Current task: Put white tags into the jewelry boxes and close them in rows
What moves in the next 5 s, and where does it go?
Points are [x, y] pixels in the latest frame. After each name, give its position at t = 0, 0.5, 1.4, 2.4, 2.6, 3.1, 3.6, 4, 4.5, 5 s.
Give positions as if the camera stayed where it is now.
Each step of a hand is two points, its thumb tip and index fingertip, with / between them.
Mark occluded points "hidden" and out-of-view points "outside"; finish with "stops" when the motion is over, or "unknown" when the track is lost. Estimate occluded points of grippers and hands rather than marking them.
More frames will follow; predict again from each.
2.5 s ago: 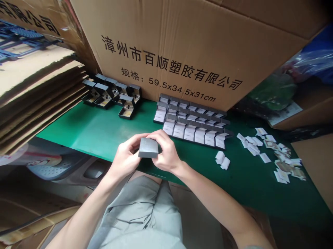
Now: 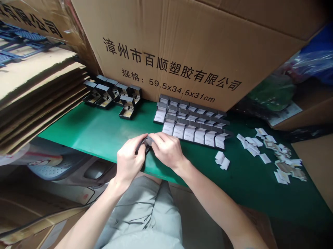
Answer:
left hand: [142, 144]/[148, 136] [145, 144]/[149, 136] [145, 144]/[149, 134] [144, 144]/[149, 133] [143, 144]/[148, 134] [144, 143]/[149, 134] [143, 144]/[149, 135] [143, 144]/[149, 135] [153, 147]/[151, 135] [148, 153]/[145, 135]
right hand: [154, 139]/[149, 138] [154, 140]/[149, 137] [157, 143]/[148, 130] [154, 141]/[147, 132] [155, 141]/[147, 133] [156, 141]/[148, 133] [155, 142]/[147, 135] [156, 142]/[149, 134] [159, 139]/[152, 129] [225, 146]/[226, 139]

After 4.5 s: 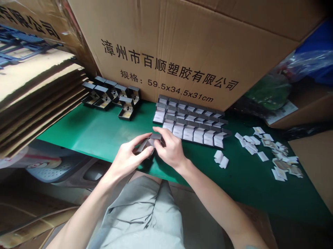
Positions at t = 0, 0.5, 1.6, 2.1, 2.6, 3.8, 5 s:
gray hinged jewelry box: [150, 144] [149, 141] [137, 129] [139, 130] [139, 130] [153, 139] [155, 138]
white padded insert with flap: [221, 159] [221, 159] [157, 152] [156, 154] [154, 155] [153, 144] [156, 145]
left hand: [152, 147]/[150, 136] [147, 153]/[144, 136] [140, 136]/[133, 126] [141, 136]/[134, 125] [140, 137]/[134, 127] [155, 151]/[145, 127] [155, 152]/[151, 130]
right hand: [158, 139]/[151, 129] [223, 145]/[224, 138] [162, 150]/[162, 145] [162, 151]/[164, 152] [162, 158]/[159, 155] [159, 151]/[155, 147] [160, 150]/[158, 146]

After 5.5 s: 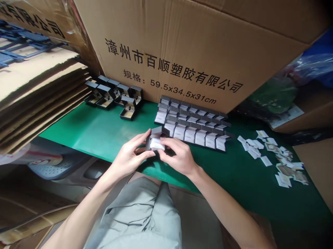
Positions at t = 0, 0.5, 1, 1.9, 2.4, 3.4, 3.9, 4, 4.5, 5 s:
gray hinged jewelry box: [157, 139] [156, 138] [157, 139] [157, 141] [156, 141] [156, 144] [151, 150] stops
white padded insert with flap: [157, 144] [156, 143] [157, 145] [154, 145] [151, 145] [151, 148] stops
left hand: [155, 152]/[152, 131] [154, 149]/[151, 131] [154, 152]/[150, 139] [153, 151]/[152, 138] [148, 146]/[152, 138] [152, 150]/[156, 142] [156, 159]/[156, 142] [157, 159]/[156, 142] [153, 157]/[157, 144] [151, 156]/[157, 142]
right hand: [161, 149]/[159, 145] [161, 148]/[159, 146] [161, 151]/[158, 147] [156, 155]/[155, 148] [163, 150]/[155, 147] [163, 150]/[156, 150] [161, 152]/[158, 151] [160, 153]/[159, 152] [158, 154]/[157, 154] [159, 153]/[156, 153]

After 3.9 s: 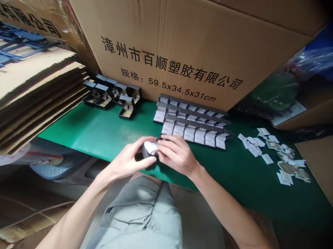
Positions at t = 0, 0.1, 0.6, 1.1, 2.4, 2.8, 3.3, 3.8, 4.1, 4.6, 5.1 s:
gray hinged jewelry box: [150, 149] [150, 149] [149, 149] [149, 149] [150, 151] [150, 150] [150, 150] [151, 142] [146, 137] [151, 148] [153, 147]
white padded insert with flap: [150, 147] [150, 148] [149, 149] [149, 148] [149, 151] [148, 150] [149, 150] [145, 145] [142, 143] [143, 149] [149, 153]
left hand: [155, 158]/[155, 141] [155, 158]/[155, 141] [152, 156]/[156, 143] [149, 155]/[155, 141] [151, 152]/[157, 146] [149, 153]/[157, 144] [149, 154]/[157, 142] [148, 150]/[151, 136] [145, 148]/[146, 135] [148, 159]/[144, 139] [147, 155]/[151, 134]
right hand: [159, 151]/[157, 150] [159, 152]/[157, 151] [157, 153]/[156, 153] [157, 152]/[155, 152] [154, 155]/[152, 155] [154, 156]/[152, 156] [153, 156]/[153, 156] [157, 157]/[148, 151] [170, 145]/[170, 132] [153, 157]/[158, 156] [150, 155]/[157, 154]

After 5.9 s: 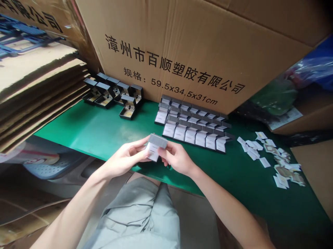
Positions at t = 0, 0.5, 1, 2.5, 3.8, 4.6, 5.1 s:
gray hinged jewelry box: [156, 147] [154, 145] [154, 145] [157, 147] [147, 139] [146, 139] [148, 141]
white padded insert with flap: [152, 152] [151, 151] [151, 150] [155, 154] [149, 146] stops
flat white tag card: [242, 143] [242, 143] [242, 143] [242, 143] [240, 138] [156, 139] [159, 138]
left hand: [150, 153]/[155, 138] [149, 154]/[154, 140] [153, 153]/[155, 136] [153, 150]/[156, 139] [146, 143]/[148, 136] [147, 141]/[149, 132] [148, 140]/[147, 130]
right hand: [155, 151]/[159, 154] [153, 159]/[154, 153] [153, 156]/[153, 151] [156, 150]/[153, 145] [244, 139]/[242, 136] [161, 146]/[153, 141] [162, 144]/[159, 135]

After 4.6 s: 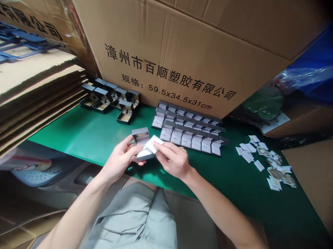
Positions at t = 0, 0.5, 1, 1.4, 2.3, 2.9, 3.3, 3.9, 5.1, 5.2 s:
gray hinged jewelry box: [143, 144] [145, 146] [146, 146] [145, 145] [149, 149] [148, 148] [148, 148] [148, 151] [147, 154] [146, 154]
white padded insert with flap: [145, 153] [146, 151] [146, 151] [146, 150] [148, 158] [148, 157] [148, 157] [148, 160] [145, 164] [144, 164]
flat white tag card: [153, 144] [156, 142] [161, 139] [160, 138] [147, 146] [148, 145] [148, 145] [148, 148] [148, 152] [147, 152]
left hand: [145, 146]/[146, 136] [145, 145]/[144, 135] [146, 147]/[146, 136] [145, 145]/[145, 136] [149, 150]/[148, 139] [150, 149]/[149, 138] [151, 148]/[150, 138] [149, 147]/[150, 140] [147, 148]/[152, 143] [146, 149]/[151, 143]
right hand: [158, 151]/[150, 145] [159, 149]/[156, 140] [164, 142]/[164, 140] [165, 142]/[167, 141] [154, 150]/[152, 154] [156, 150]/[153, 153] [156, 149]/[154, 152] [156, 149]/[152, 150] [154, 150]/[152, 141] [154, 151]/[151, 141]

